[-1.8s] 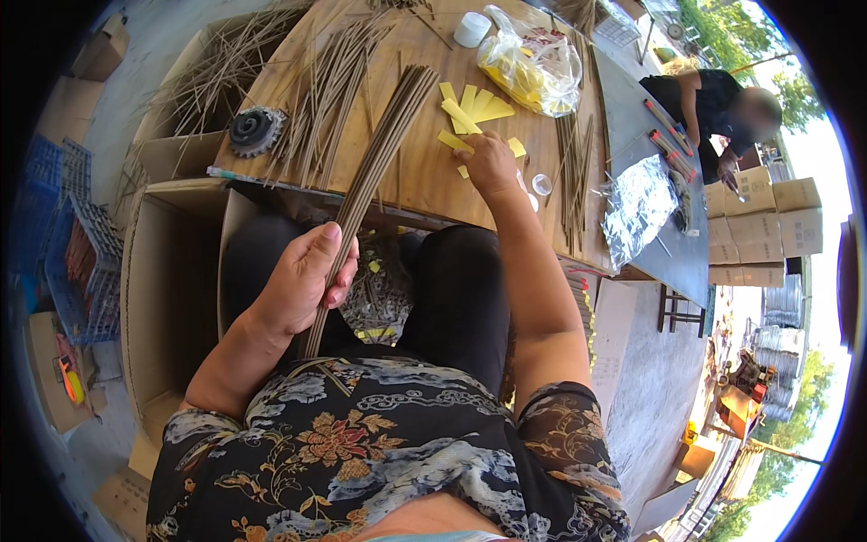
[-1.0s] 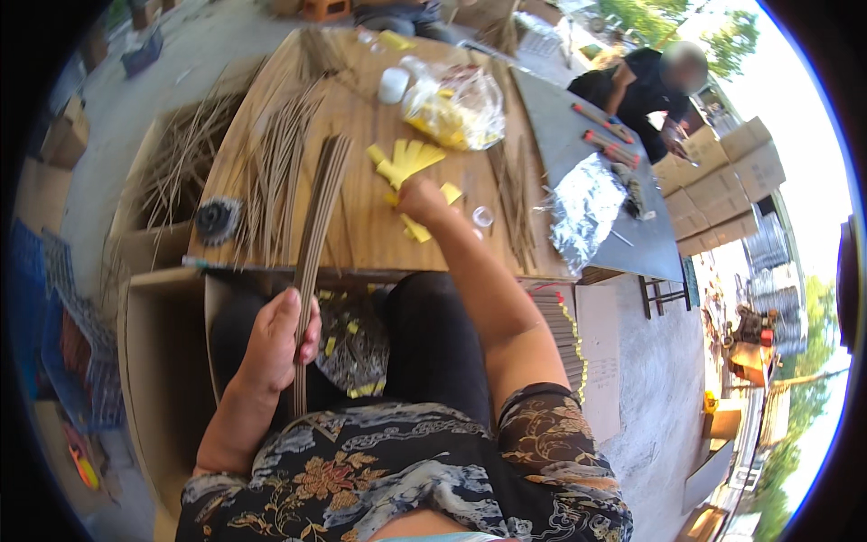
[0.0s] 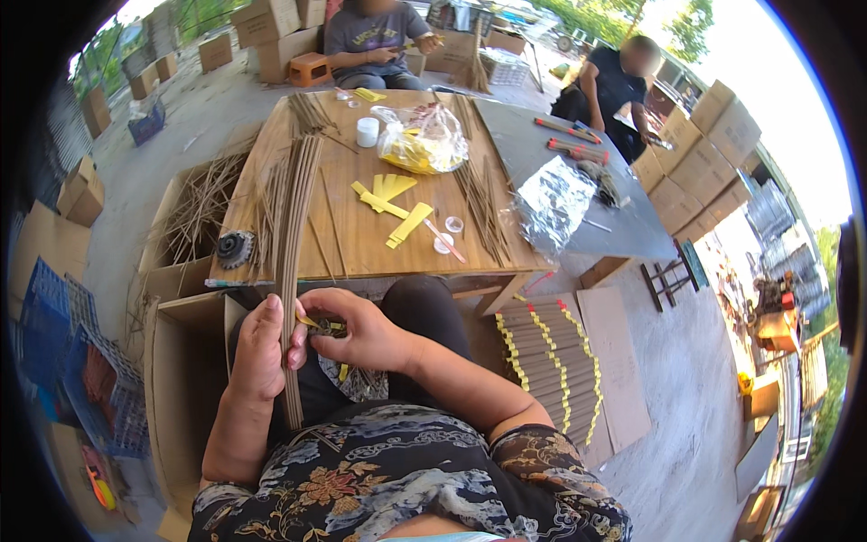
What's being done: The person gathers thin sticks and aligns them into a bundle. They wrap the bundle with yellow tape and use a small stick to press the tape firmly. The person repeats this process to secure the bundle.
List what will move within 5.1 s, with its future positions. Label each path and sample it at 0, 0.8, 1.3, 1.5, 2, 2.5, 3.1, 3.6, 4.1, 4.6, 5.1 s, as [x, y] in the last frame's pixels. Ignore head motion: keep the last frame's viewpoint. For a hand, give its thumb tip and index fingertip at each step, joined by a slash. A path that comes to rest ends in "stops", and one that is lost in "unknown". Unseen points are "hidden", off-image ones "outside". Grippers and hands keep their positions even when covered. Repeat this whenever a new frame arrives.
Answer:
bundle of thin brown sticks: [286, 279] [319, 304] [301, 314] [309, 324] [324, 328] [324, 329] [324, 329] [328, 331] [332, 319] [346, 337] [357, 335]
yellow paper strip: [325, 335] [347, 359] [333, 346] [327, 355] [320, 350] [319, 347] [321, 344] [322, 350] [328, 341] [312, 341] [312, 357]
left hand: [270, 295]/[298, 312] [293, 333]/[320, 351] [283, 333]/[305, 352] [289, 336]/[309, 356] [312, 346]/[333, 347] [311, 346]/[332, 343] [308, 345]/[337, 361] [305, 339]/[337, 360] [314, 343]/[324, 328] [332, 362]/[336, 323] [326, 358]/[315, 321]
right hand: [315, 335]/[304, 307] [334, 364]/[341, 359] [340, 350]/[338, 357] [342, 363]/[339, 369] [327, 354]/[336, 360] [324, 355]/[339, 363] [325, 355]/[339, 361] [327, 357]/[341, 362] [332, 354]/[341, 349] [343, 368]/[333, 358] [347, 378]/[337, 369]

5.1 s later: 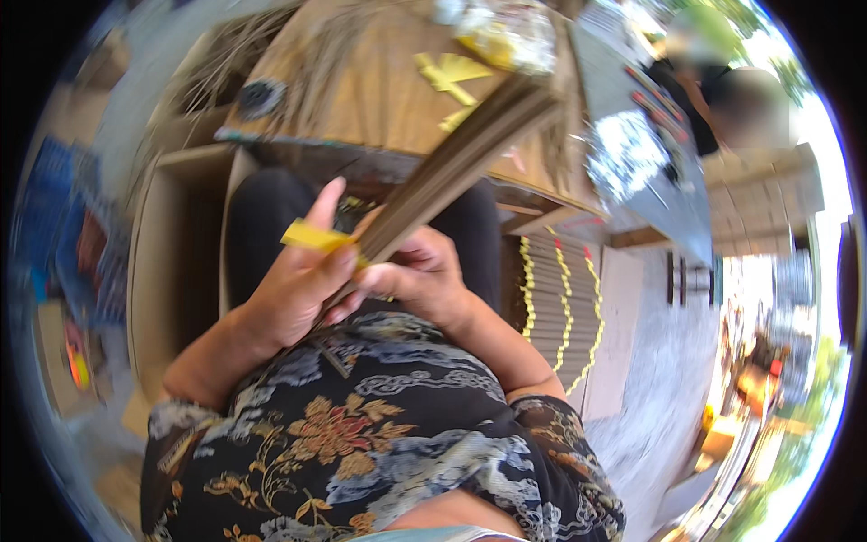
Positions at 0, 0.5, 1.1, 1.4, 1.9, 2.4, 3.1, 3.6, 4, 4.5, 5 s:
bundle of thin brown sticks: [393, 224] [404, 228] [408, 211] [408, 215] [408, 213] [420, 202] [401, 195] [403, 194] [393, 188] [415, 187] [429, 181]
yellow paper strip: [325, 240] [340, 242] [337, 230] [337, 238] [337, 256] [384, 237] [386, 219] [371, 221] [356, 232] [361, 243] [378, 237]
left hand: [346, 246]/[340, 193] [353, 243]/[384, 263] [357, 235]/[363, 257] [360, 244]/[375, 226] [362, 250]/[374, 221] [375, 247]/[385, 199] [367, 228]/[381, 178] [380, 246]/[388, 192] [350, 244]/[374, 215] [351, 231]/[367, 237] [383, 226]/[390, 211]
right hand: [366, 277]/[355, 262] [381, 290]/[362, 256] [367, 230]/[375, 228] [368, 229]/[375, 225] [364, 230]/[374, 225] [389, 207]/[390, 210] [375, 224]/[380, 192] [380, 236]/[377, 203] [372, 257]/[385, 213] [417, 208]/[393, 151] [435, 127]/[426, 148]

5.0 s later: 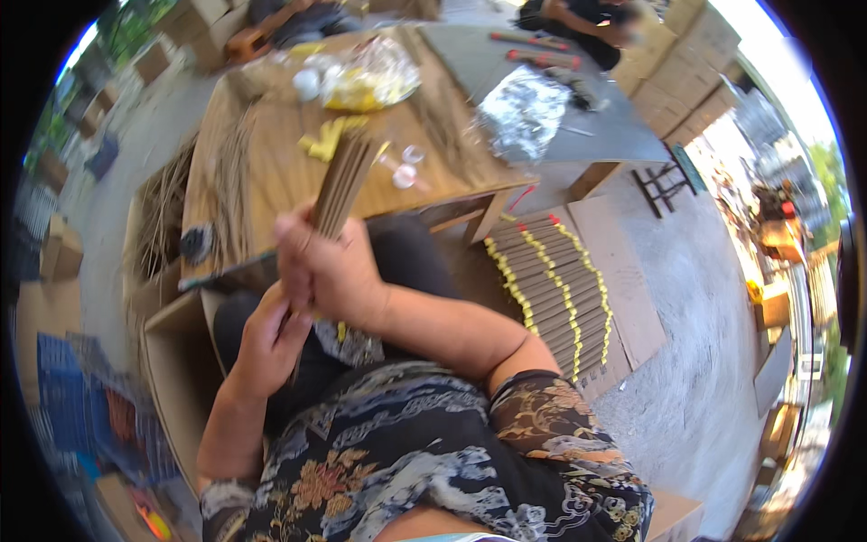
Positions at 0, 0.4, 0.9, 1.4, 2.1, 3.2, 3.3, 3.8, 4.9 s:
bundle of thin brown sticks: [317, 257] [309, 278] [316, 262] [297, 247] [268, 204] [227, 224] [227, 225] [211, 231] [221, 237]
yellow paper strip: [303, 319] [309, 311] [311, 297] [301, 282] [273, 235] [241, 245] [240, 248] [226, 250] [234, 265]
small flat wooden glue stick: [405, 175] [405, 175] [405, 175] [405, 175] [403, 174] [291, 261] [283, 263] [256, 271] [281, 263]
left hand: [308, 308]/[311, 293] [303, 302]/[320, 319] [310, 296]/[323, 292] [290, 279]/[310, 284] [264, 235]/[287, 232] [225, 248]/[257, 237] [222, 253]/[254, 240] [208, 258]/[242, 240] [211, 267]/[253, 252]
right hand: [284, 222]/[293, 238] [287, 205]/[292, 236] [290, 195]/[299, 225] [264, 227]/[269, 230] [405, 162]/[423, 160] [320, 290]/[308, 288] [313, 296]/[298, 280] [298, 308]/[269, 277] [310, 265]/[307, 267]

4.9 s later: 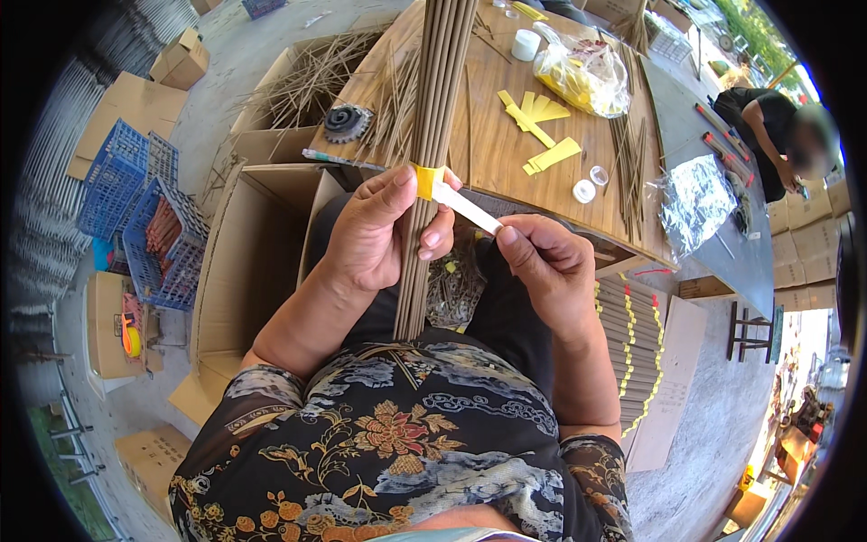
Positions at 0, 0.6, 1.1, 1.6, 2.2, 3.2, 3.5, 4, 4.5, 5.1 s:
bundle of thin brown sticks: [431, 146] [433, 150] [437, 146] [484, 154] [488, 154] [453, 127] [447, 131] [429, 137] [408, 133] [524, 123]
yellow paper strip: [428, 183] [431, 179] [435, 176] [480, 184] [481, 184] [450, 152] [447, 155] [431, 173] [414, 171] hidden
small flat wooden glue stick: [469, 210] [472, 202] [472, 202] [513, 130] [552, 135] [584, 185] [589, 188] stops
left hand: [400, 169]/[456, 185] [401, 159]/[457, 180] [406, 158]/[456, 177] [463, 177]/[490, 190] [459, 171]/[495, 195] [463, 148]/[467, 175] [470, 155]/[460, 181] [457, 174]/[461, 188] [461, 175]/[450, 156] [471, 239]/[430, 133]
right hand: [502, 234]/[493, 231] [504, 239]/[510, 206] [515, 235]/[521, 205] [473, 187]/[512, 158] [493, 187]/[512, 148] [585, 212]/[589, 192] [582, 208]/[593, 191] [414, 274]/[423, 249] [415, 261]/[437, 227] [462, 145]/[474, 123]

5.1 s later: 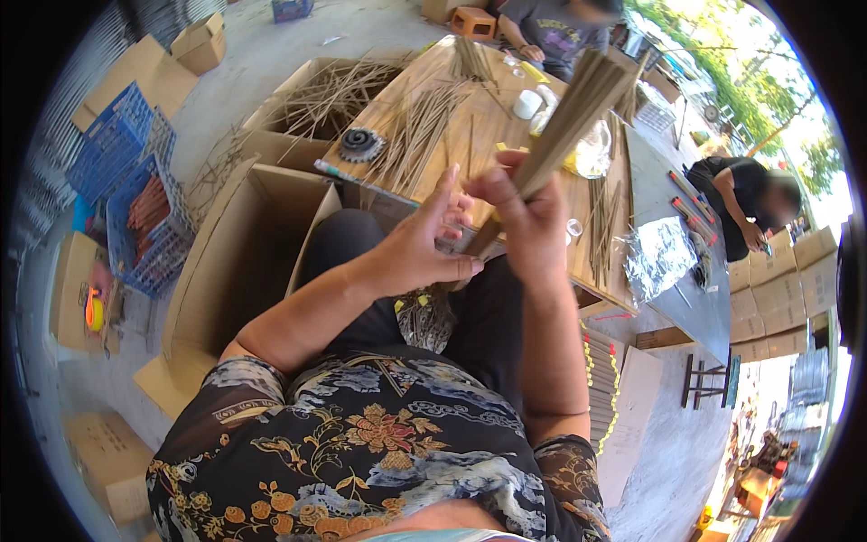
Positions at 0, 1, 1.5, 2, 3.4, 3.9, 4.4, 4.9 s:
bundle of thin brown sticks: [535, 169] [480, 199] [478, 203] [483, 211] hidden [475, 216] [472, 215] [433, 215]
left hand: [478, 256]/[454, 166] [342, 148]/[337, 155] [351, 148]/[345, 154] [335, 142]/[327, 144] [344, 157]/[350, 150] [338, 160]/[346, 152] [337, 159]/[345, 150] [426, 167]/[447, 149]
right hand: [488, 178]/[495, 164] [447, 205]/[448, 212] [451, 209]/[453, 216] [455, 215]/[457, 222] unknown

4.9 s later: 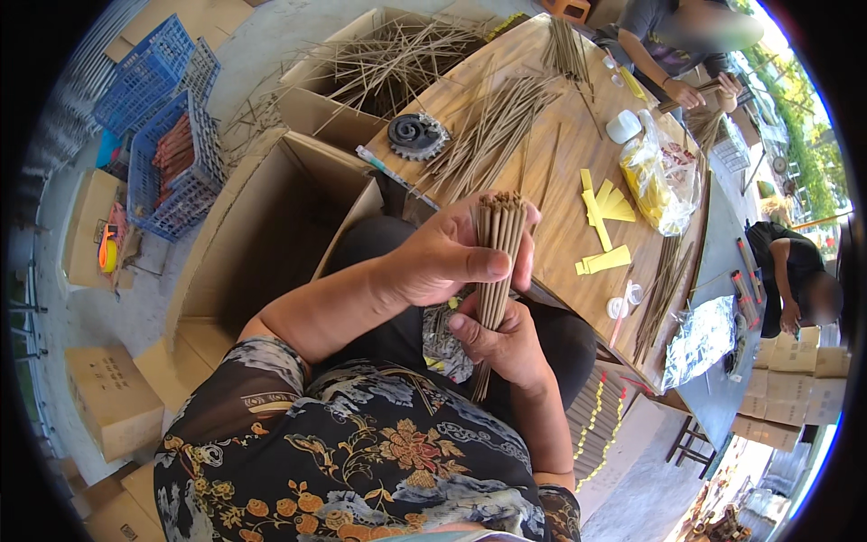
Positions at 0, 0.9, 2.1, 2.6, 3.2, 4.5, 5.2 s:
bundle of thin brown sticks: [492, 301] [508, 313] [505, 355] [522, 318] [510, 324] [633, 267] [618, 387]
left hand: [503, 267]/[535, 214] [582, 247]/[573, 250] [596, 294]/[605, 278] [453, 134]/[550, 113] [601, 291]/[590, 251] [740, 260]/[726, 195] [710, 383]/[766, 271]
right hand: [452, 325]/[458, 324] [476, 305]/[480, 301] [470, 335]/[471, 337] [494, 293]/[499, 284] [474, 308]/[488, 284] [591, 232]/[610, 203] [569, 376]/[621, 316]

